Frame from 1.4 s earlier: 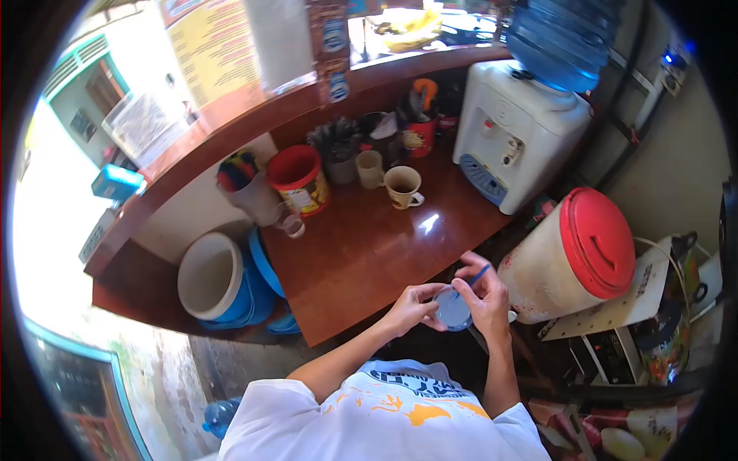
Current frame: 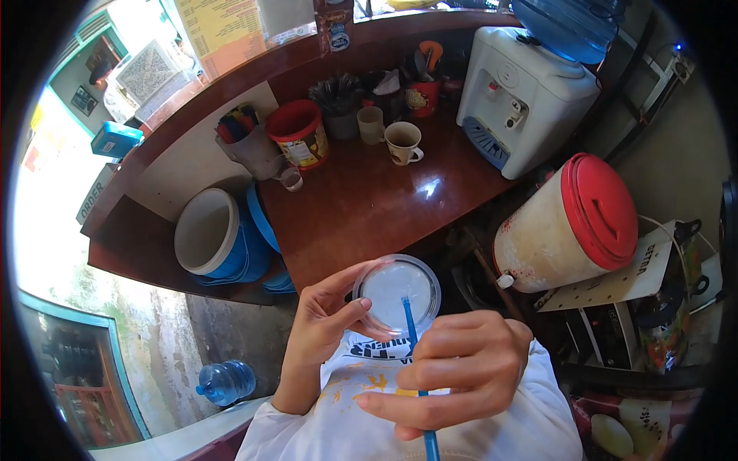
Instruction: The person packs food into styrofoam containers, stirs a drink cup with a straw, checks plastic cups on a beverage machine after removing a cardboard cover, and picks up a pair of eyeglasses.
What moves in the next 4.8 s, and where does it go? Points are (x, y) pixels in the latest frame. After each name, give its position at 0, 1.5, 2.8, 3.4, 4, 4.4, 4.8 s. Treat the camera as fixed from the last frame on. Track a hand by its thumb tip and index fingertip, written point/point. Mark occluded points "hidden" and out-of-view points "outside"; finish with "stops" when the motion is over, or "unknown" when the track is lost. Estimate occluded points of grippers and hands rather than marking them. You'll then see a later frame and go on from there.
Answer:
clear plastic drinking cup: (397, 296) (378, 316) (375, 296) (385, 296) (412, 307) (446, 320) (484, 332)
blue straw: (420, 375) (396, 401) (403, 383) (417, 380) (449, 396) (487, 414) (519, 419)
left hand: (368, 304)/(378, 265) (348, 328)/(357, 282) (348, 305)/(351, 262) (356, 307)/(364, 264) (382, 318)/(392, 274) (416, 331)/(429, 287) (459, 337)/(475, 296)
right hand: (392, 431)/(375, 404) (361, 452)/(356, 420) (370, 402)/(357, 366) (388, 400)/(382, 376) (414, 427)/(409, 399) (449, 444)/(453, 417) (483, 442)/(494, 422)

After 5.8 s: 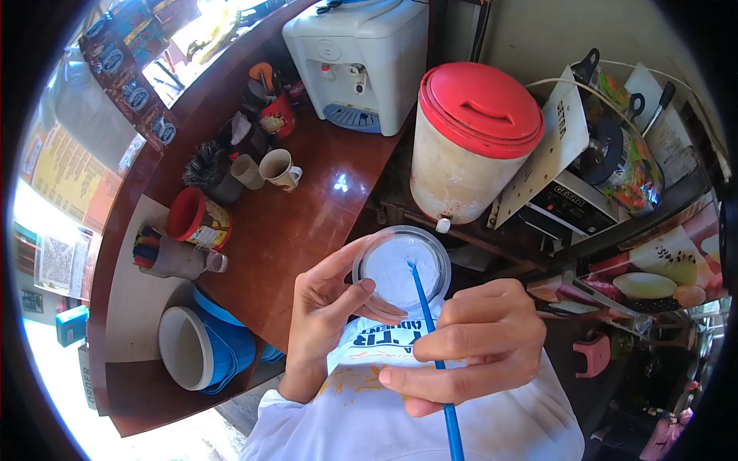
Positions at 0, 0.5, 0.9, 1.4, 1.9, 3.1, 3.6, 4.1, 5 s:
clear plastic drinking cup: (401, 271) (406, 276) (402, 270) (391, 269) (386, 268) (375, 191) (387, 175) (395, 179) hidden
blue straw: (438, 357) (430, 352) (423, 344) (408, 347) (400, 346) (388, 149) (401, 172) hidden hidden
left hand: (371, 285)/(380, 237) (374, 286)/(387, 241) (369, 277)/(383, 235) (359, 278)/(373, 233) (356, 275)/(369, 231) (362, 194)/(368, 178) (379, 180)/(379, 167) (381, 181)/(373, 175) (486, 372)/(483, 372)
right hand: (406, 402)/(396, 382) (396, 395)/(391, 374) (388, 387)/(382, 365) (379, 384)/(374, 365) (369, 387)/(362, 362) (381, 152)/(387, 156) (416, 223)/(425, 210) (466, 355)/(468, 349) (471, 433)/(472, 430)

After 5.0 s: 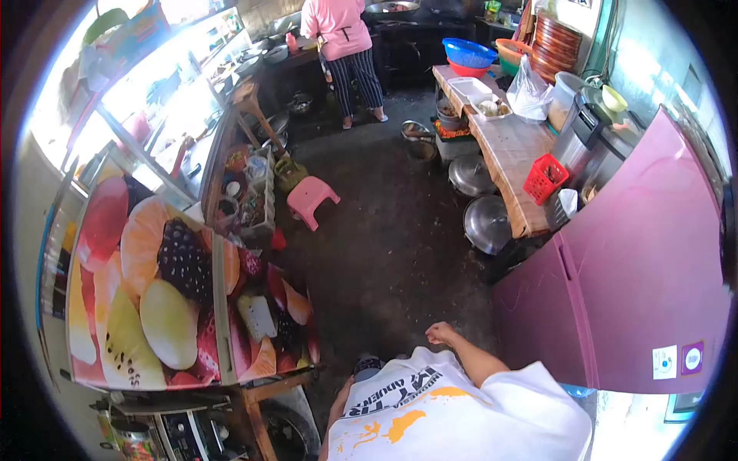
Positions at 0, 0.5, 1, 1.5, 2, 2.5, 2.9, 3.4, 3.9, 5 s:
dark-framed eyeglasses: hidden hidden hidden hidden hidden hidden hidden (159, 205) (157, 227) (176, 195)
left hand: (354, 388)/(356, 389) (348, 316)/(349, 320) (361, 200)/(364, 205) (363, 225)/(361, 233) (360, 220)/(356, 234) (315, 199)/(321, 211) (292, 214)/(301, 219) (232, 204)/(235, 204) (165, 224)/(161, 228) (182, 197)/(184, 197)
right hand: (429, 332)/(425, 333) (454, 337)/(456, 337) (422, 223)/(419, 224) (441, 218)/(443, 220) (386, 145)/(382, 147) (355, 188)/(355, 192) (307, 201)/(307, 208) (282, 208)/(286, 213) (289, 189)/(292, 192) (248, 180)/(248, 183)

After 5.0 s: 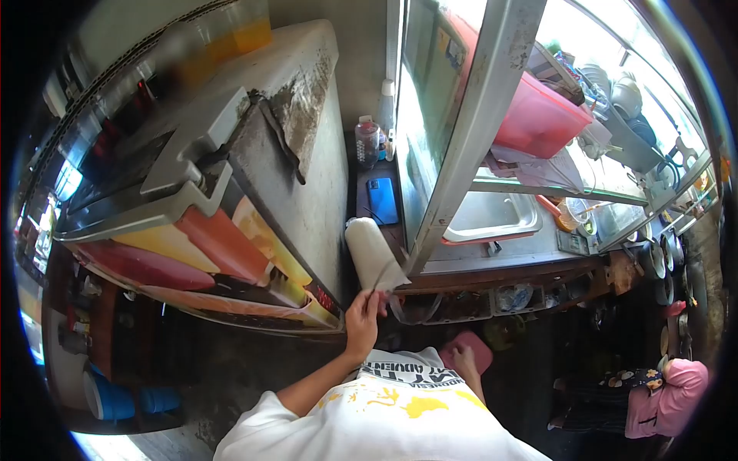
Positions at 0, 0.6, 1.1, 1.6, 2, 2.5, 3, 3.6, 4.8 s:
dark-framed eyeglasses: (379, 282) (409, 335) (378, 263) (381, 191) (376, 191) hidden hidden hidden hidden
white cable: hidden hidden hidden hidden hidden hidden hidden (46, 159) (41, 183)
left hand: (377, 293)/(383, 292) (376, 330)/(385, 323) (365, 293)/(373, 293) (391, 202)/(386, 201) (398, 219)/(383, 203) (240, 397)/(248, 386) unknown
right hand: (452, 348)/(450, 345) (448, 317)/(439, 309) (433, 293)/(430, 281) (451, 317)/(449, 308) (447, 314)/(443, 307) (283, 357)/(274, 342) unknown

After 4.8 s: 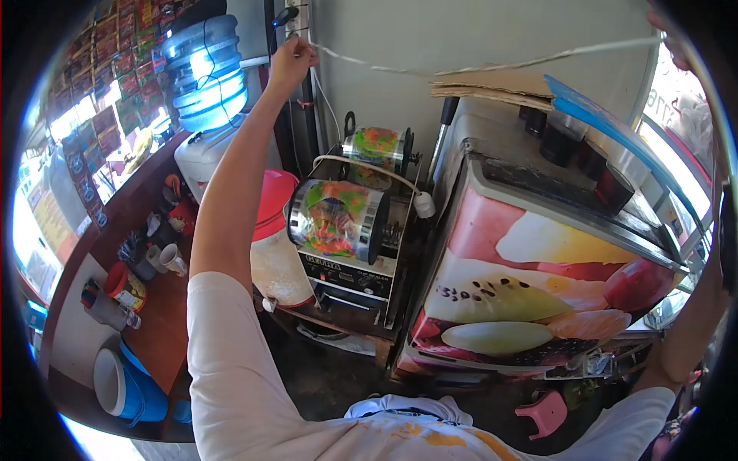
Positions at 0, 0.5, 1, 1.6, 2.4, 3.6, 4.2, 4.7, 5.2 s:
white cable: (473, 70) (345, 223) (346, 247) hidden hidden hidden hidden hidden hidden
blue and brown cardboard sheet: (571, 104) (571, 104) (571, 104) (571, 104) (607, 133) (613, 36) outside outside outside
cup of dark drink with colorful torn seal: (558, 138) (558, 138) (558, 138) (558, 138) (558, 138) (558, 138) (563, 132) (588, 161) (592, 165)
cup of dark drink with ragged rim: hidden hidden hidden hidden hidden hidden hidden (598, 106) (551, 106)
left hand: (309, 50)/(311, 49) (314, 134)/(318, 129) (313, 160)/(322, 155) (306, 159)/(319, 148) (604, 115)/(590, 186) outside (140, 52)/(173, 17) (154, 81)/(174, 50) (162, 99)/(175, 63)

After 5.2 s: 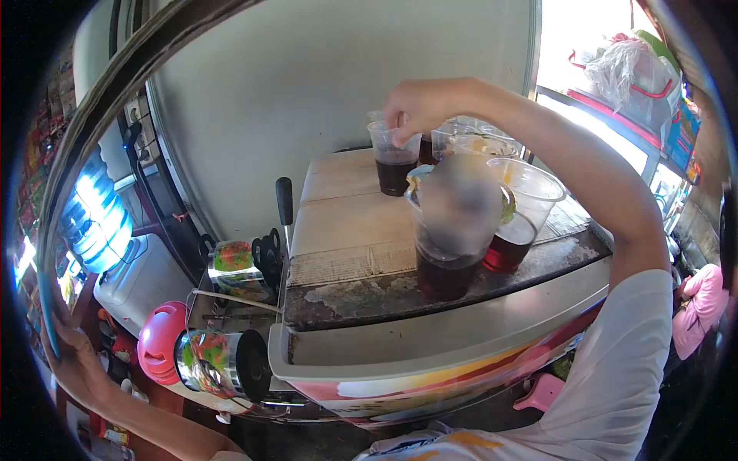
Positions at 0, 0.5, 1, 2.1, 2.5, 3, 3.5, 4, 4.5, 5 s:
blue and brown cardboard sheet: (81, 133) (60, 157) (85, 134) (172, 177) (174, 181) (168, 189) (160, 187) (150, 181) (142, 171) (138, 139)
cup of dark drink with ragged rim: (395, 156) (342, 205) (341, 238) (343, 227) stops
plain clear cup of dark drink: hidden hidden hidden (434, 140) (434, 140) (412, 151) (412, 160) stops
cup of dark drink with yellowish rim: hidden hidden hidden (481, 167) (481, 167) (481, 167) (481, 167) (468, 162) stops
clear cup of orange drink: hidden hidden hidden hidden hidden hidden hidden hidden (508, 152) (549, 190)
left hand: (49, 334)/(41, 294) (49, 333)/(43, 291) (50, 338)/(40, 298) (77, 348)/(62, 333) (85, 341)/(66, 329) (77, 349)/(63, 337) (78, 351)/(62, 341) (73, 355)/(61, 342) (72, 356)/(59, 345) (75, 345)/(63, 332)
right hand: (399, 140)/(398, 131) (371, 185)/(373, 182) (388, 220)/(373, 213) (359, 159)/(352, 163) (396, 114)/(403, 118) (428, 144)/(428, 144) (457, 143)/(446, 147) (494, 140)/(497, 153) (516, 144)/(516, 144) (578, 184)/(570, 181)

